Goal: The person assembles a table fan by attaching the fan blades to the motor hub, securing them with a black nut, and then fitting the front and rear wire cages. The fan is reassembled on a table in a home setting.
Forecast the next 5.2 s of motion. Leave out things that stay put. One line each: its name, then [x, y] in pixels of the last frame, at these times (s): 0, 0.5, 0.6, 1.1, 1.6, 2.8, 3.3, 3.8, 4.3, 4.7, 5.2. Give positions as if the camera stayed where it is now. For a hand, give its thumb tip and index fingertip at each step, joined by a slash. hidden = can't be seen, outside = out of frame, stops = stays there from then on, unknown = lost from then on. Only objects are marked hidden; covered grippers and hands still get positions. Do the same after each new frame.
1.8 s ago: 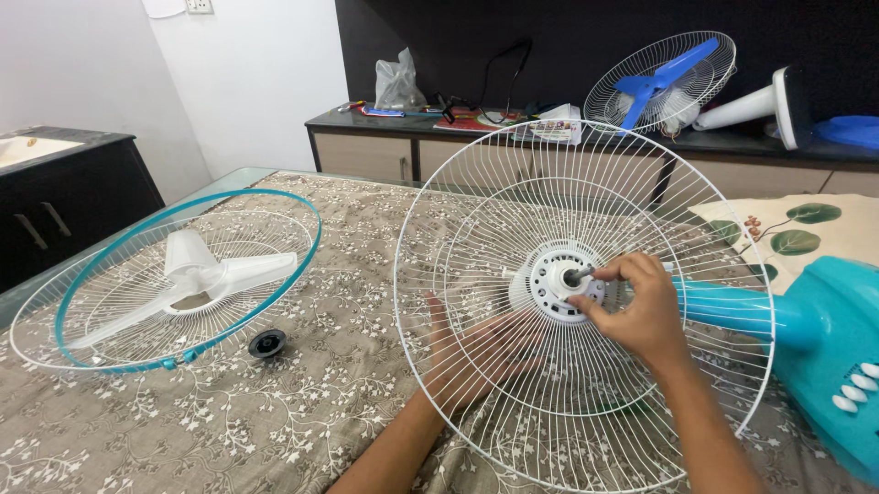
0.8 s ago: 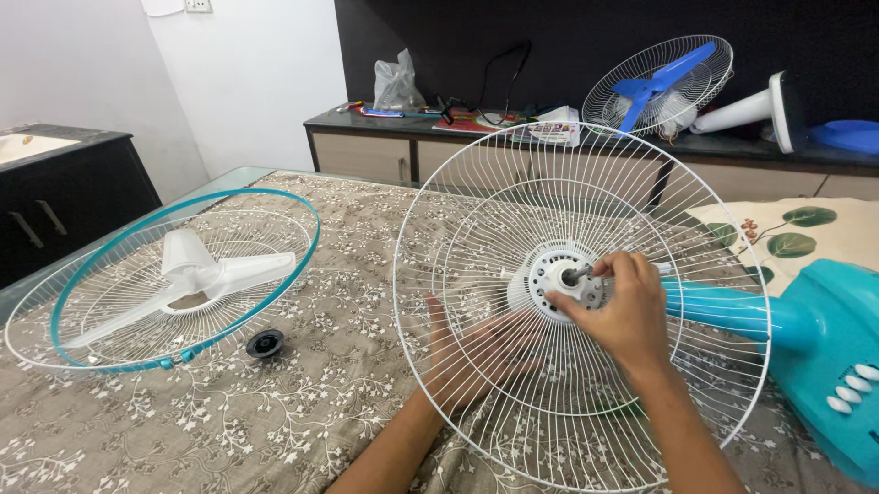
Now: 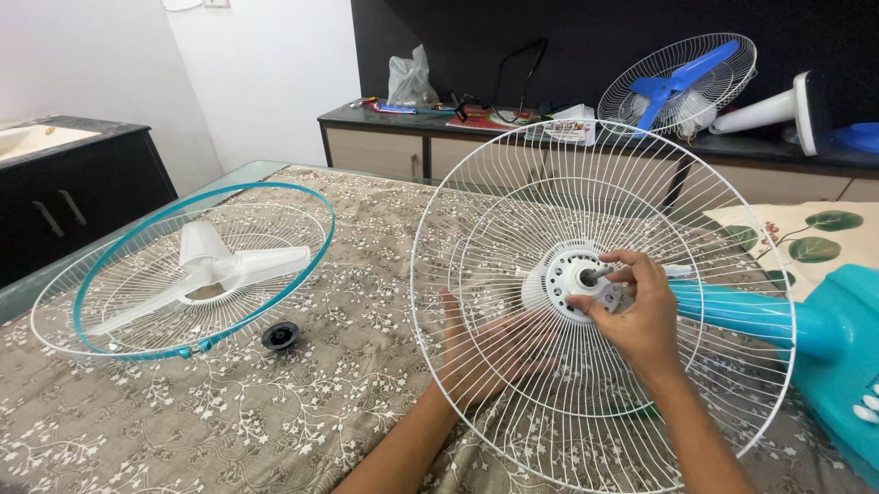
right hand: [567, 303]/[601, 260] [557, 300]/[594, 260] [565, 307]/[589, 250] [579, 305]/[586, 243] [570, 303]/[589, 249] [580, 298]/[611, 269] [569, 294]/[606, 285] [574, 303]/[601, 235] [565, 297]/[587, 250] [558, 292]/[590, 262] [569, 310]/[585, 252]

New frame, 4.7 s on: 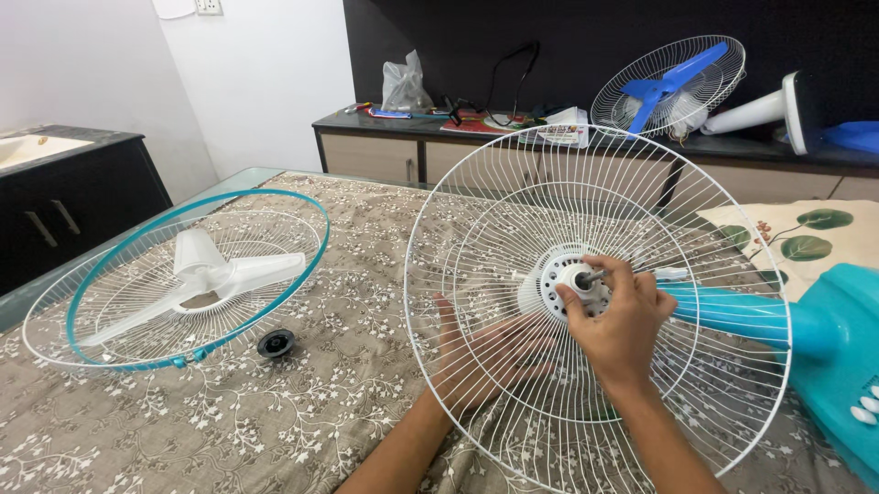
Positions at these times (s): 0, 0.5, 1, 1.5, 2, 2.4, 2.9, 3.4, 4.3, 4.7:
right hand: [556, 292]/[588, 262] [567, 310]/[582, 253] [566, 300]/[591, 257] [555, 292]/[593, 271] [572, 314]/[585, 267] [582, 306]/[607, 264] [564, 305]/[596, 272] [547, 315]/[576, 271] [572, 263]/[599, 267] [578, 254]/[598, 265]

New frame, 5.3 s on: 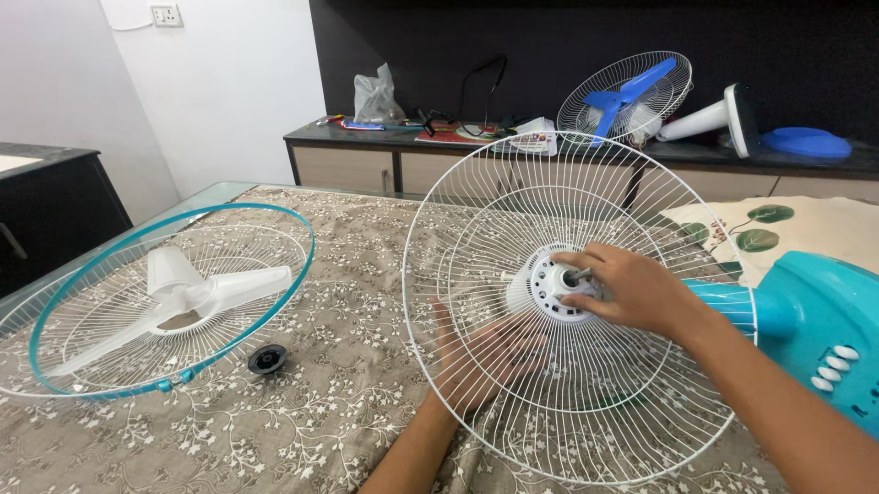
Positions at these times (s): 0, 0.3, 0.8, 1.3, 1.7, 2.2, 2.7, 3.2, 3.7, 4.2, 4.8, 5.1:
right hand: [564, 305]/[558, 260] [544, 303]/[552, 269] [538, 296]/[549, 263] [535, 297]/[548, 264] [543, 289]/[573, 269] [545, 304]/[563, 267] [775, 315]/[769, 302] [674, 330]/[723, 287] [687, 328]/[718, 299] [691, 322]/[720, 302] [751, 338]/[735, 311] [766, 333]/[748, 310]

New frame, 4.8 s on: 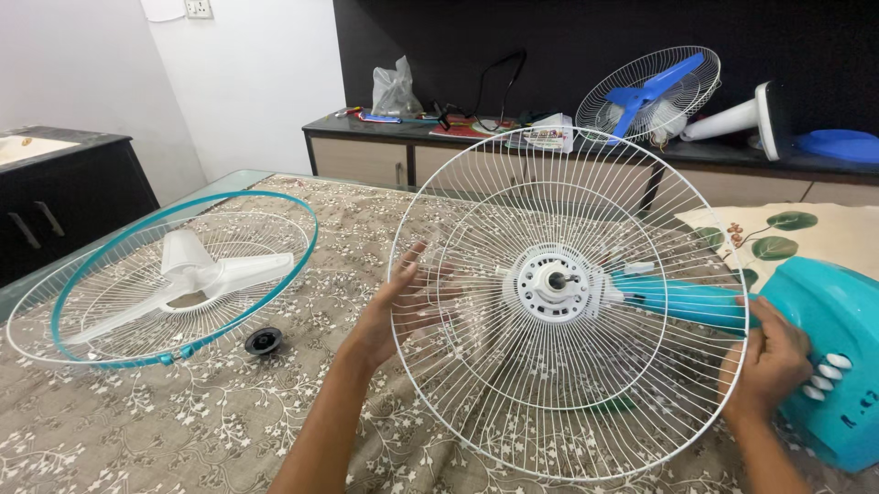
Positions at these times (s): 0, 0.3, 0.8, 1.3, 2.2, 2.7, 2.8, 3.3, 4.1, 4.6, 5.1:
translucent white three-blade fan propeller: [192, 277] [192, 277] [192, 277] [192, 277] [192, 277] [192, 277] [192, 277] [191, 273] [239, 148] [404, 151] [589, 298]
left hand: [411, 269]/[420, 246] [417, 312]/[406, 271] [424, 318]/[411, 289] [406, 314]/[408, 285] [340, 303]/[349, 298] [210, 308]/[200, 299] [191, 315]/[180, 302] [154, 316]/[150, 306] [184, 258]/[189, 227] [357, 278]/[377, 278] [477, 349]/[489, 352]
right hand: [761, 343]/[745, 314] [777, 338]/[759, 314] [737, 345]/[726, 319] [754, 356]/[732, 330] [580, 368]/[583, 352] [521, 360]/[522, 344] [525, 359]/[525, 346] [531, 371]/[523, 358] [542, 363]/[544, 346] [611, 337]/[613, 315] [782, 344]/[768, 304]

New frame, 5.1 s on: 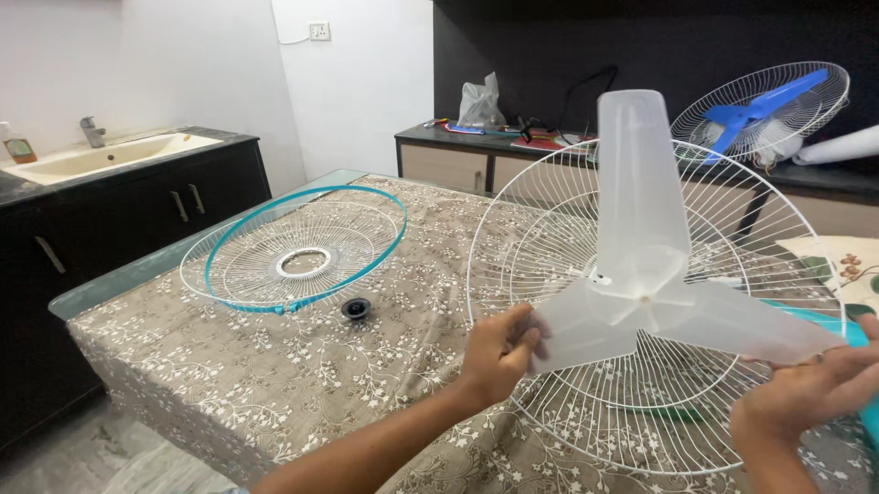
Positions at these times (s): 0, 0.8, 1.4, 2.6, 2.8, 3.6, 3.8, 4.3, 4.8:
translucent white three-blade fan propeller: [644, 295] [650, 269] [649, 271] [656, 280] [656, 277] stops
left hand: [533, 331]/[544, 336] [554, 313]/[551, 274] [554, 312]/[550, 276] [560, 315]/[557, 281] [562, 317]/[556, 281] [583, 344]/[549, 281] [579, 340]/[566, 292] [582, 334]/[562, 287] [577, 332]/[574, 292]
right hand: [851, 362]/[845, 326] [784, 325]/[804, 344] [783, 330]/[801, 346] [792, 325]/[802, 345] [793, 323]/[801, 342] [714, 328]/[750, 296] [689, 336]/[713, 299] [671, 349]/[695, 301] [674, 354]/[685, 304]

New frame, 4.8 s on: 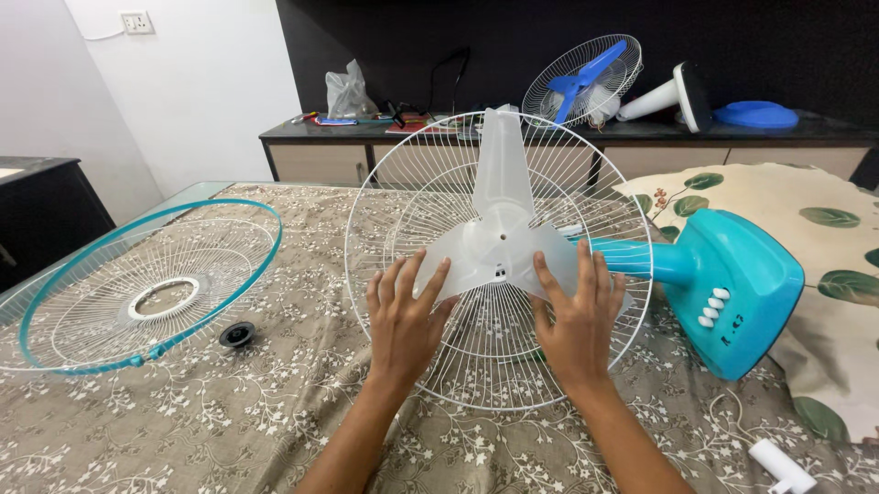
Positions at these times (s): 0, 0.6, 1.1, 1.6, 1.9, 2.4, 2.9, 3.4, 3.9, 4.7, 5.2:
black round blade nut: [238, 335] [238, 335] [238, 335] [238, 335] [238, 335] [238, 335] [238, 335] [238, 335] [238, 335] [238, 335] [261, 326]
left hand: [455, 301]/[446, 265] [453, 306]/[444, 282] [455, 311]/[446, 286] [453, 304]/[447, 280] [451, 304]/[446, 282] [430, 285]/[423, 249] [434, 291]/[434, 267] [449, 296]/[441, 269] [449, 300]/[440, 271] [280, 311]/[263, 298] [274, 347]/[274, 328]
right hand: [535, 300]/[533, 256] [527, 297]/[532, 263] [528, 297]/[532, 267] [532, 296]/[532, 264] [533, 297]/[528, 267] [505, 312]/[529, 285] [527, 290]/[553, 262] [515, 295]/[532, 281] [501, 304]/[511, 273] [485, 327]/[495, 290] [486, 328]/[497, 291]

